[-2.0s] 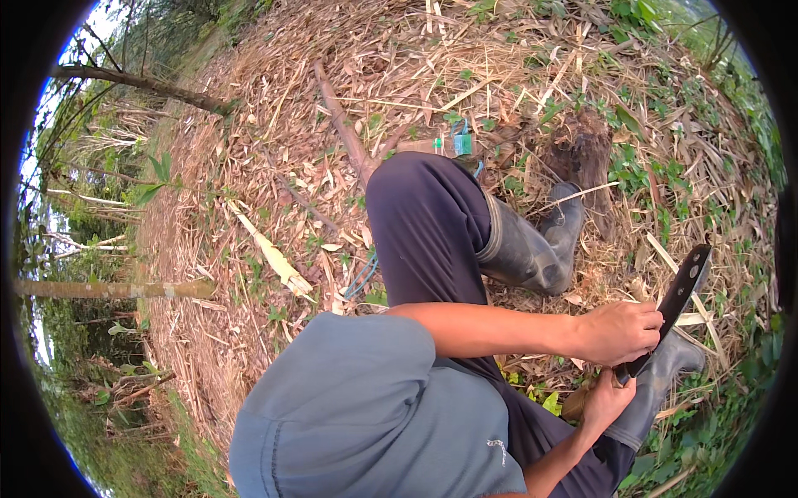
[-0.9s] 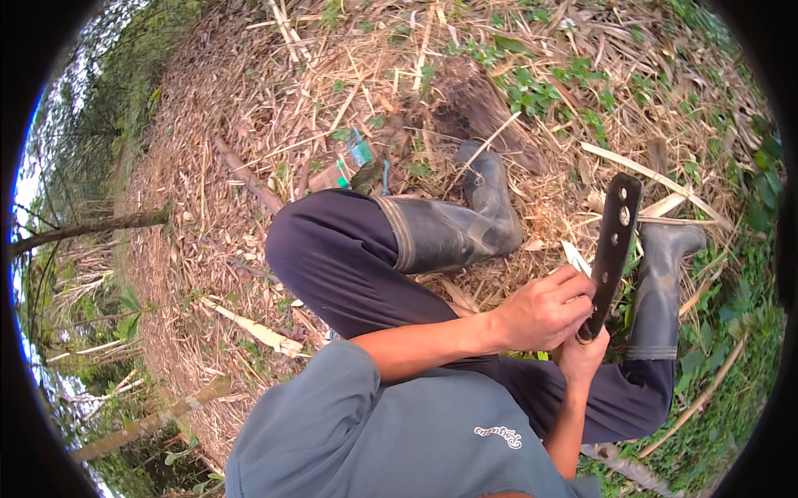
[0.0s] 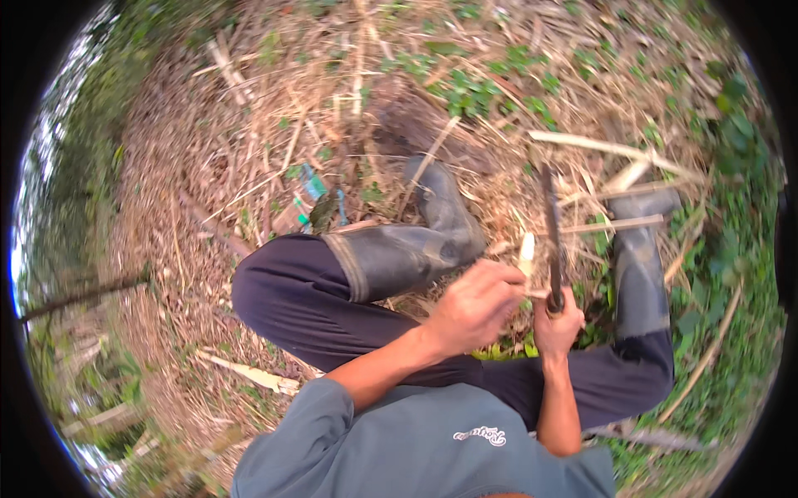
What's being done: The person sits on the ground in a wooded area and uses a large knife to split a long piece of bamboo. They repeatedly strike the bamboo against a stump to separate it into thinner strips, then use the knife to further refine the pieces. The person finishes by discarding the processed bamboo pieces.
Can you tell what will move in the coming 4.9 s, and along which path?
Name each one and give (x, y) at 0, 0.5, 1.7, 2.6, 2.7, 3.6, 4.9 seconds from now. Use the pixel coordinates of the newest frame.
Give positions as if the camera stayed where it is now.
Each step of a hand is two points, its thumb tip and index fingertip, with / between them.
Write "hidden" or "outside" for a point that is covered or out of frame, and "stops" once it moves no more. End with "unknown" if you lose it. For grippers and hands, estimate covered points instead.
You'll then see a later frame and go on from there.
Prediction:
large machete with holes in the blade: (552, 243) (465, 264) (481, 232) (527, 226) (513, 219) (519, 209) (519, 215)
short flat bamboo strip: (526, 259) (523, 262) (522, 270) (525, 250) (519, 246) (520, 206) (513, 198)
narrow pale bamboo strip: (611, 225) (603, 227) (604, 223) (605, 228) (605, 227) (603, 223) (598, 213)
left hand: (514, 299)/(516, 292) (480, 296)/(475, 294) (486, 291)/(479, 293) (485, 243)/(480, 242) (476, 240)/(471, 240) (489, 173)/(484, 171) (476, 164)/(478, 155)
right hand: (543, 301)/(549, 297) (516, 321)/(527, 309) (522, 291)/(528, 286) (537, 280)/(541, 274) (526, 281)/(531, 275) stops

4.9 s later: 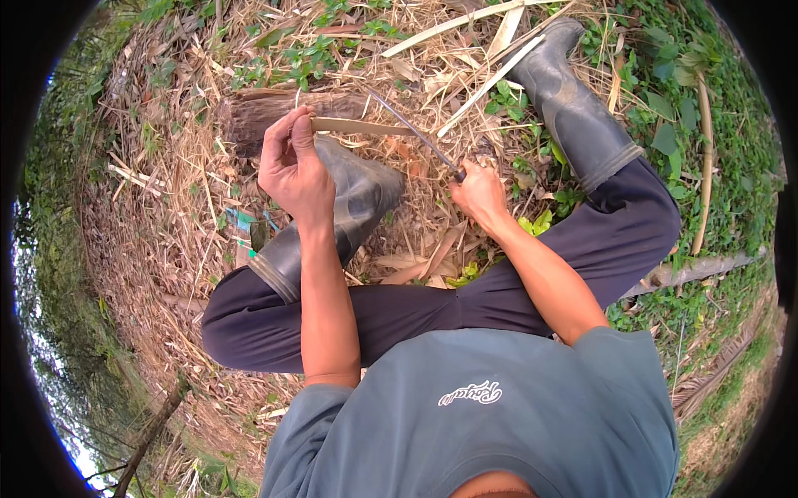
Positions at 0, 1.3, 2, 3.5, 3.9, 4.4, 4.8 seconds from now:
large machete with holes in the blade: (418, 133) (396, 150) (340, 207) (378, 158) (365, 189) (438, 133) (436, 133)
short flat bamboo strip: (358, 127) (388, 174) (393, 174) (388, 162) (401, 158) (394, 161) (401, 171)
left hand: (298, 125)/(300, 115) (346, 189)/(341, 191) (374, 221)/(368, 216) (347, 191)/(359, 218) (357, 194)/(370, 222) (349, 186)/(361, 212) (363, 210)/(367, 241)
right hand: (457, 189)/(463, 180) (446, 191)/(452, 183) (416, 220)/(423, 206) (444, 191)/(450, 187) (443, 199)/(448, 195) (474, 171)/(477, 162) (476, 172)/(476, 164)

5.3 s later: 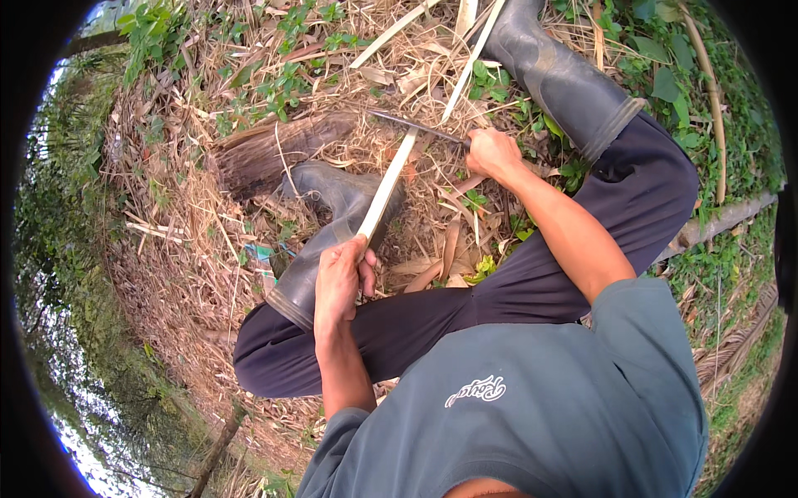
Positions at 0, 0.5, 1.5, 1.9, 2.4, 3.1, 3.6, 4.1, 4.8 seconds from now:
large machete with holes in the blade: (426, 128) (448, 133) (410, 162) (380, 185) (404, 164) (430, 125) (434, 123) (447, 130) (423, 147)
short flat bamboo strip: (388, 184) (387, 188) (377, 189) (383, 182) (372, 184) (323, 164) (333, 149) (337, 195) (371, 199)
left hand: (356, 234)/(369, 259) (350, 236)/(365, 261) (344, 228)/(362, 250) (349, 226)/(362, 251) (335, 218)/(345, 244) (292, 165)/(280, 176) (306, 139)/(294, 137) (259, 160)/(267, 145) (287, 146)/(302, 145)
right hand: (479, 154)/(476, 147) (498, 147)/(498, 143) (477, 186)/(478, 176) (451, 202)/(454, 192) (472, 172)/(474, 166) (483, 155)/(487, 148) (483, 153)/(488, 146) (481, 160)/(488, 137) (413, 213)/(410, 228)

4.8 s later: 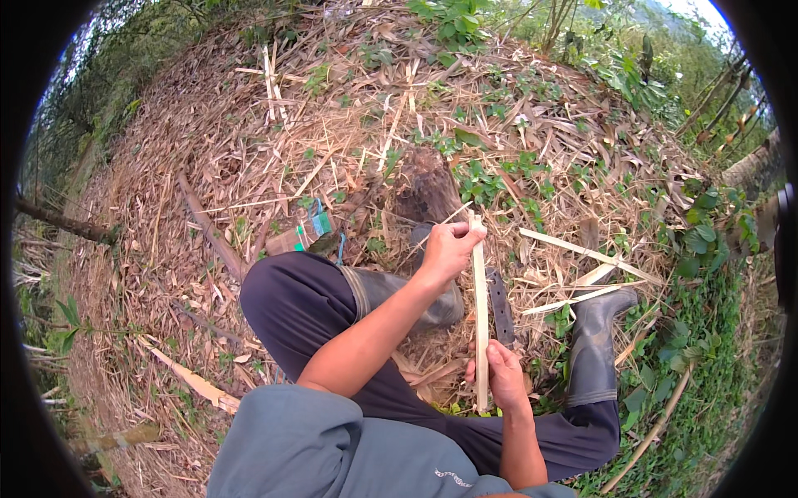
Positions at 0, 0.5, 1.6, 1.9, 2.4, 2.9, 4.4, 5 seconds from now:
short flat bamboo strip: (480, 311) (516, 316) (596, 139) (473, 115) (408, 157) hidden (436, 134) hidden
left hand: (484, 231)/(483, 239) (472, 260)/(467, 216) (320, 333)/(296, 326) (315, 332)/(291, 325) (319, 333)/(294, 326) (332, 325)/(305, 321) (202, 312)/(206, 325) (221, 100)/(221, 110)
right hand: (492, 343)/(472, 347) (513, 343)/(502, 351) (562, 97)/(572, 107) (474, 120)/(493, 122) (408, 154)/(431, 152) (448, 141)/(456, 139) (443, 128)/(450, 137) (455, 144)/(465, 162)

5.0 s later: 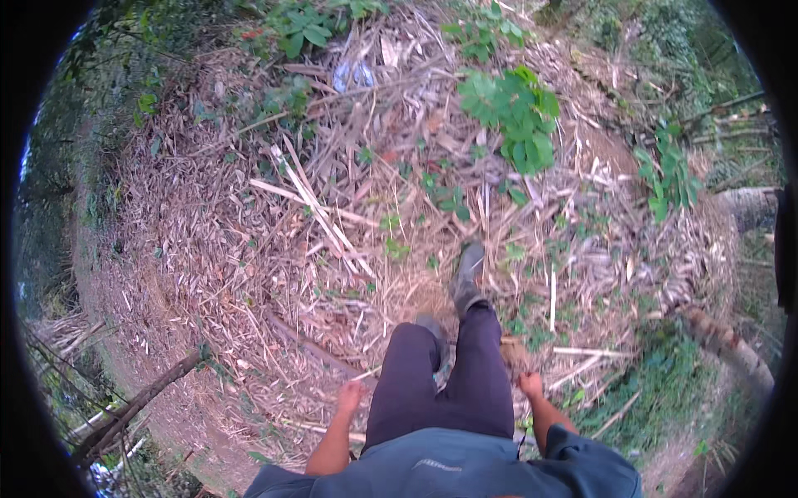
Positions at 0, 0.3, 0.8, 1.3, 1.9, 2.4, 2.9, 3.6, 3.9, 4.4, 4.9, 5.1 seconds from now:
short flat bamboo strip: hidden hidden hidden (469, 353) hidden hidden hidden hidden hidden hidden outside outside
long thin bamboo branch: (274, 118) (274, 118) (274, 118) (332, 111) (298, 9) hidden hidden hidden hidden hidden hidden hidden
left hand: (358, 381)/(361, 383) (348, 310)/(346, 311) (319, 153)/(317, 154) (329, 114)/(321, 116) (307, 11)/(289, 17) unknown
right hand: (520, 372)/(524, 374) (522, 346)/(520, 350) (498, 360)/(497, 366) (474, 346)/(472, 350) (494, 327)/(492, 330) (542, 348)/(539, 350) (689, 223)/(685, 214) unknown

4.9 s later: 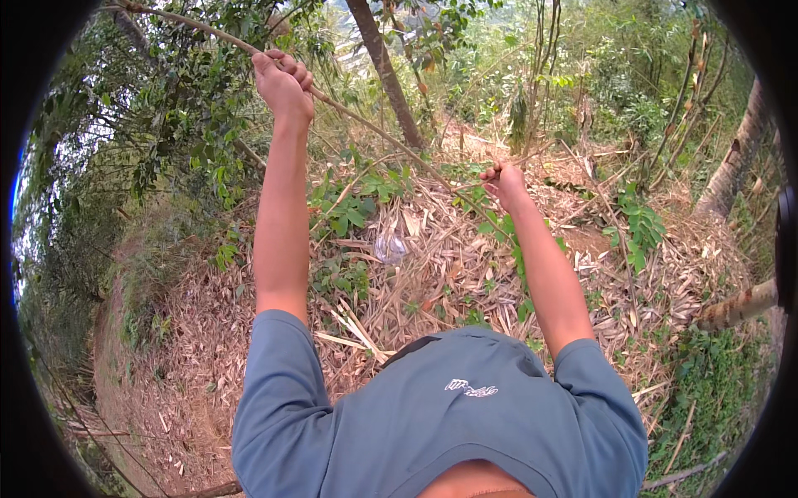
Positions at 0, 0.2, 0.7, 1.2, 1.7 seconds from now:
short flat bamboo strip: (515, 162) (531, 165) (520, 222) (496, 213) (532, 344)
long thin bamboo branch: (318, 95) (340, 92) (318, 142) (299, 190) (421, 113)
left hand: (255, 55)/(279, 56) (272, 37)/(298, 40) (229, 102)/(272, 94) (306, 196)/(334, 168) (391, 70)/(396, 81)
right hand: (498, 162)/(494, 168) (507, 165)/(502, 173) (472, 204)/(459, 207) (450, 204)/(439, 217) (511, 338)/(513, 342)

